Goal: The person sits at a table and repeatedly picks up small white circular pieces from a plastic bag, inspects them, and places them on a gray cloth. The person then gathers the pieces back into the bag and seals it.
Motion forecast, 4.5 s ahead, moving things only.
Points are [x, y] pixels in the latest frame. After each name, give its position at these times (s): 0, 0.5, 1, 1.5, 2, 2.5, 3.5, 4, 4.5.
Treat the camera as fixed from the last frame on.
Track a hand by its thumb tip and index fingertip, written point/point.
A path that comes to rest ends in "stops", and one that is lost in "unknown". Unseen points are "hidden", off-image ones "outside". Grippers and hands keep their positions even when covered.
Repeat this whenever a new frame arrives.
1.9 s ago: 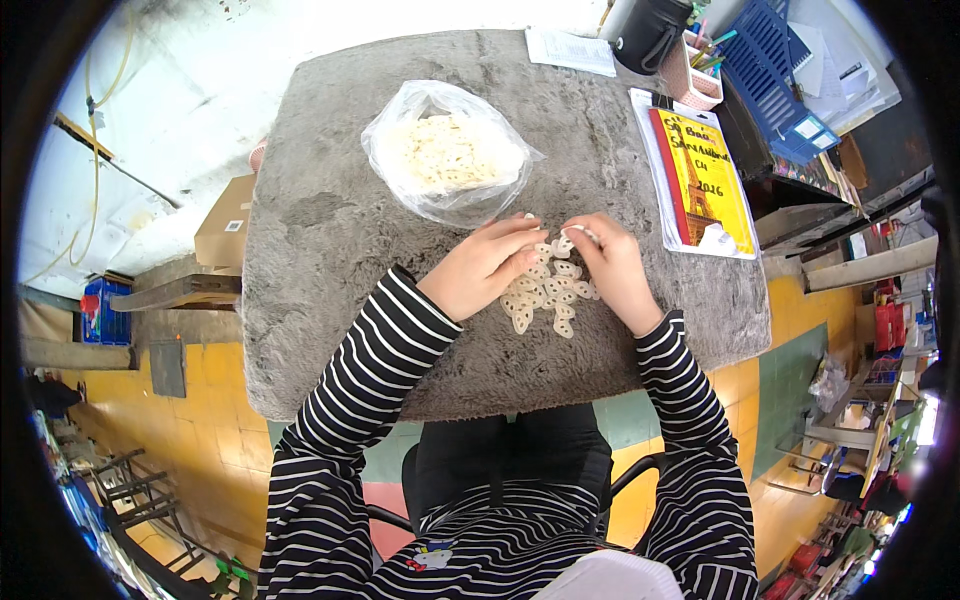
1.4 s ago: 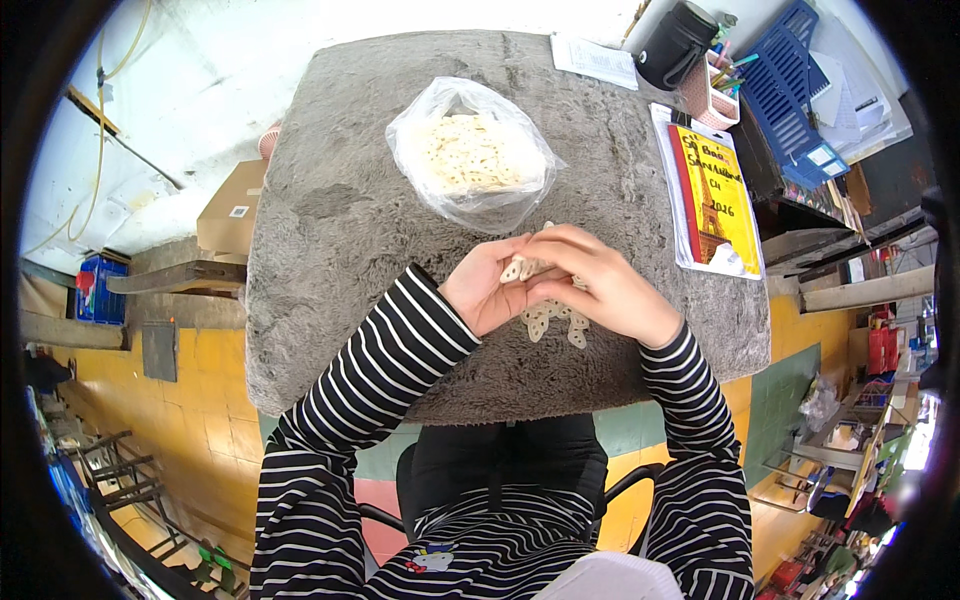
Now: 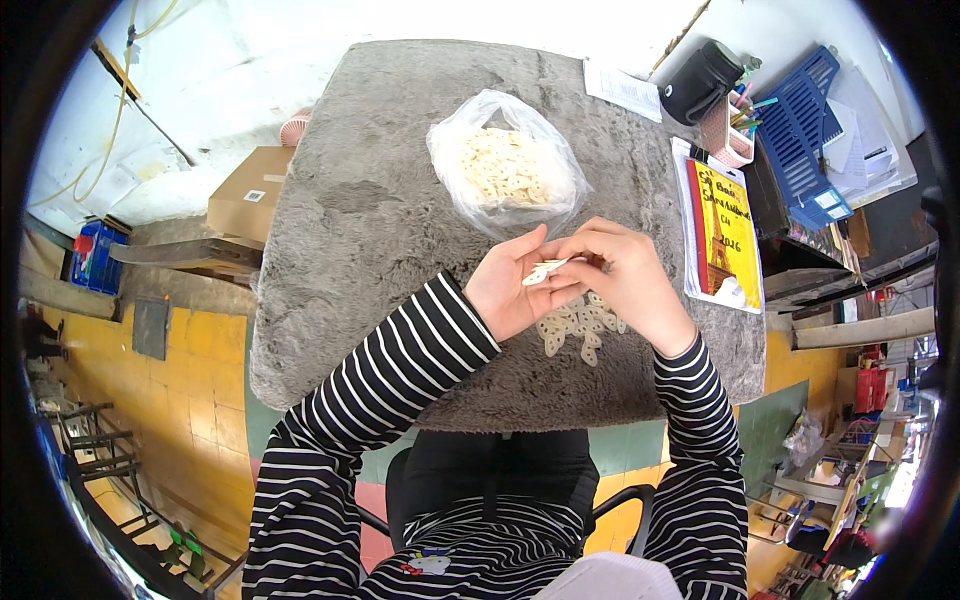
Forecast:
small white plastic piece: hidden [546, 250] [549, 225] hidden hidden hidden hidden hidden hidden
left hand: [538, 225]/[582, 249] [540, 220]/[587, 237] [522, 214]/[583, 237] [499, 207]/[571, 224] [559, 241]/[584, 260] [558, 252]/[568, 255] [554, 290]/[566, 278] [558, 269]/[564, 263] [560, 266]/[567, 261]
right hand: [571, 268]/[568, 256] [571, 168]/[565, 144] [559, 230]/[557, 215] [528, 273]/[516, 252] [605, 208]/[602, 175] [616, 329]/[617, 316] [585, 269]/[575, 238] [608, 274]/[597, 269] [623, 245]/[597, 241]

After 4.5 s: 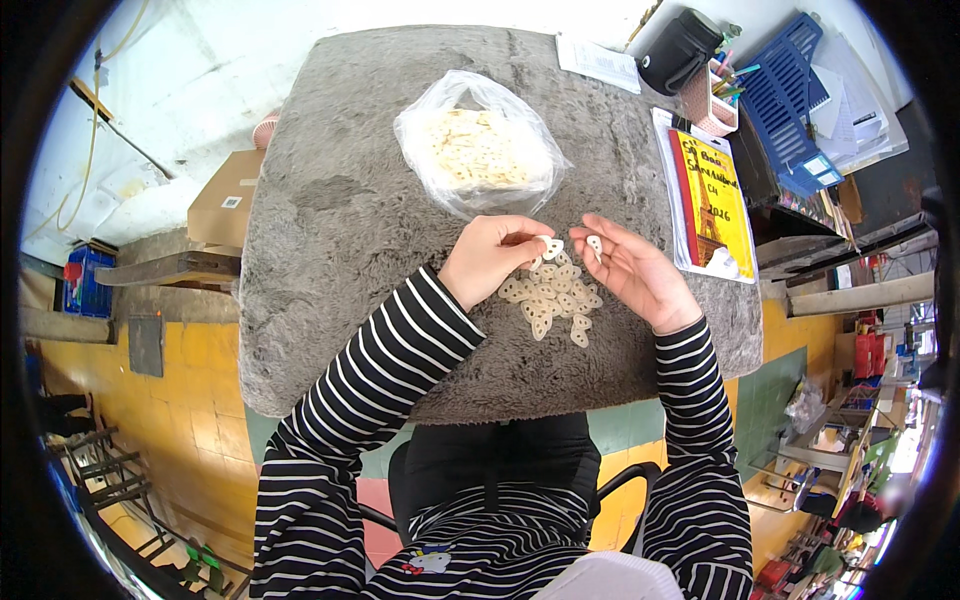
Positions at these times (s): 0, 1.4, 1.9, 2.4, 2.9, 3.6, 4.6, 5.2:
small white plastic piece: [550, 247] [546, 245] [536, 196] hidden hidden hidden hidden hidden
small white plastic piece: hidden hidden hidden hidden [576, 239] [532, 156] hidden hidden
small white plastic piece: hidden hidden hidden hidden [550, 272] [536, 240] hidden hidden
left hand: [543, 246]/[550, 240] [538, 239]/[548, 224] [518, 205]/[522, 195] [502, 198]/[510, 178] [539, 284]/[545, 266] [535, 247]/[542, 228] [543, 276]/[553, 255] [542, 291]/[552, 279]
right hand: [607, 220]/[579, 218] [569, 201]/[563, 182] [575, 219]/[576, 207] [562, 274]/[554, 247] [583, 241]/[567, 238] [561, 148]/[529, 139] [582, 261]/[566, 252] [574, 132]/[544, 123]

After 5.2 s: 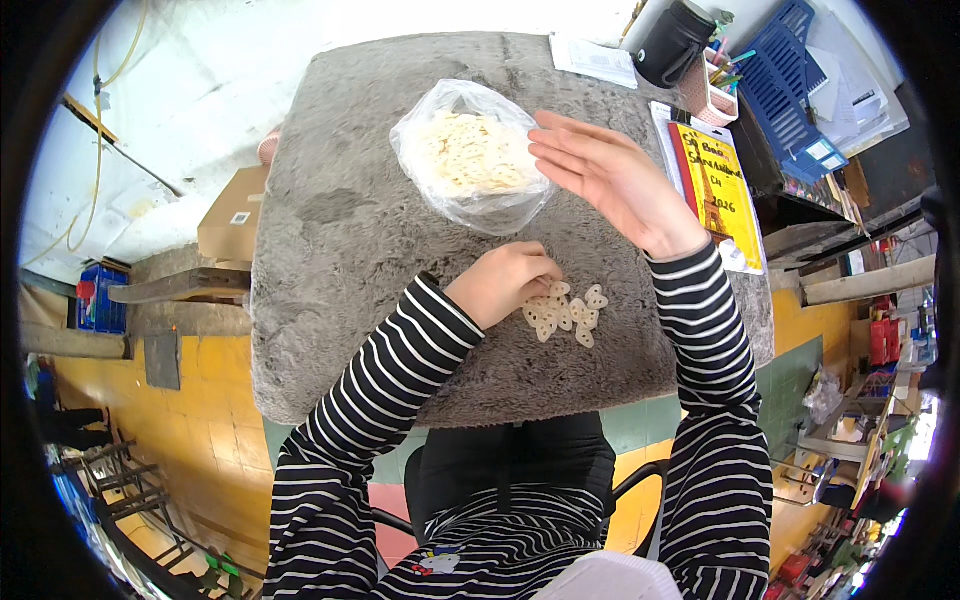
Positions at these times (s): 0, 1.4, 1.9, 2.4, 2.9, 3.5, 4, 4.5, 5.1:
small white plastic piece: hidden hidden [550, 288] [563, 228] hidden hidden hidden hidden hidden
left hand: [546, 293]/[556, 280] [530, 305]/[537, 282] [496, 296]/[511, 270] [505, 305]/[514, 279] [505, 296]/[512, 280] [469, 157]/[476, 138] [516, 312]/[539, 287] [513, 299]/[525, 277] [512, 309]/[522, 292]
right hand: [566, 133]/[538, 126] [564, 295]/[557, 282] [561, 290]/[554, 269] [566, 236]/[559, 233] [545, 207]/[536, 187] [598, 314]/[592, 294] [607, 288]/[603, 286] [591, 295]/[590, 278] [545, 224]/[536, 187]

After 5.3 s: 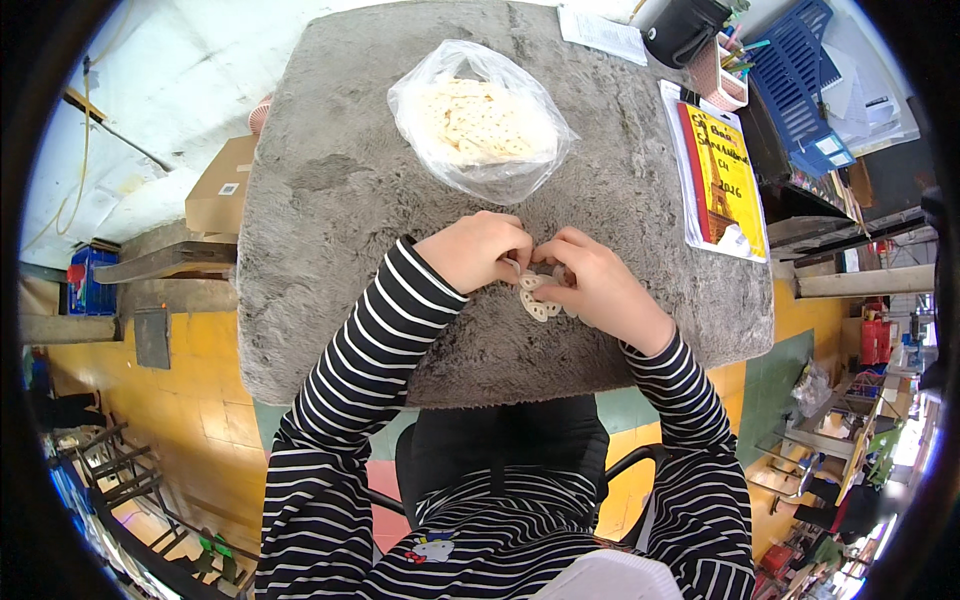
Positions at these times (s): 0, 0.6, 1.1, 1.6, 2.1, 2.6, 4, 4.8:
left hand: [516, 280]/[515, 266] [519, 261]/[527, 247] [525, 283]/[530, 263] [516, 171]/[515, 154] [535, 243]/[550, 212] [552, 286]/[557, 277] [545, 250]/[551, 248] [553, 273]/[559, 257]
right hand: [543, 287]/[542, 267] [549, 280]/[545, 264] [555, 165]/[551, 146] [611, 287]/[608, 256] [588, 308]/[589, 287] [591, 302]/[592, 292] [606, 80]/[554, 99] [583, 287]/[576, 276]

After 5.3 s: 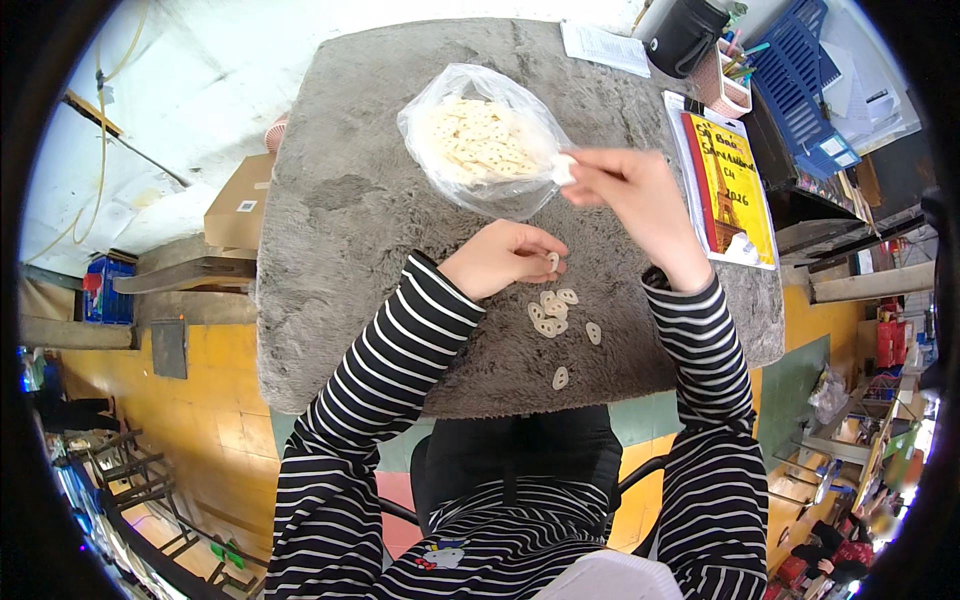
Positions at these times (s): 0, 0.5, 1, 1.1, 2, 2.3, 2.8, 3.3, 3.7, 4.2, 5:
small white plastic piece: hidden hidden hidden hidden hidden hidden [583, 264] [559, 170] hidden hidden hidden
small white plastic piece: hidden hidden hidden hidden hidden hidden [580, 271] [580, 268] [580, 268] [570, 307] hidden
left hand: [549, 266]/[562, 256] [494, 163]/[502, 141] [549, 237]/[563, 222] [549, 253]/[562, 241] [539, 323]/[547, 283] [542, 317]/[542, 293] [539, 294]/[543, 284] [540, 292]/[544, 282] [538, 297]/[544, 284] [533, 289]/[542, 278] [537, 289]/[548, 272]
right hand: [578, 169]/[566, 154] [604, 315]/[603, 279] [553, 372]/[561, 350] [558, 372]/[564, 354] [575, 305]/[562, 262] [578, 310]/[577, 297] [596, 272]/[590, 276] [578, 182]/[572, 184] [583, 214]/[583, 194] [564, 320]/[571, 301] [567, 138]/[567, 102]

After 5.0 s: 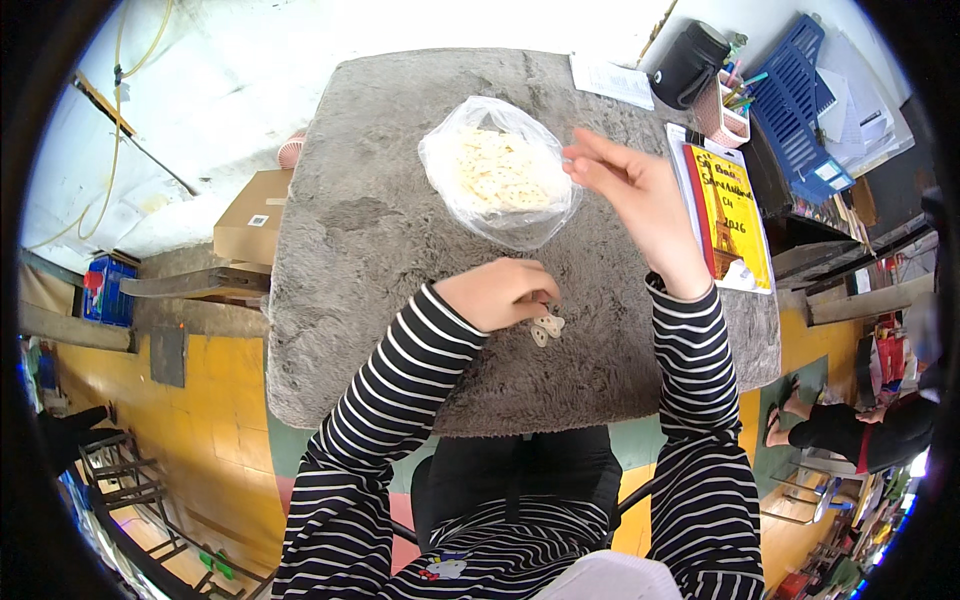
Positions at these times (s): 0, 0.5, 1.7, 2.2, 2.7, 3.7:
clear plastic bag of white pieces: [501, 171] [503, 170] [755, 213] [723, 244] [711, 264] [686, 266]
left hand: [545, 314]/[555, 298] [448, 174]/[442, 166] [754, 69]/[734, 46] [705, 146]/[699, 135] [697, 122]/[709, 122] [698, 180]/[702, 160]
right hand: [578, 171]/[577, 136] [572, 174]/[562, 174] [854, 198]/[840, 176] [812, 206]/[803, 206] [775, 196]/[770, 157] [707, 180]/[697, 183]

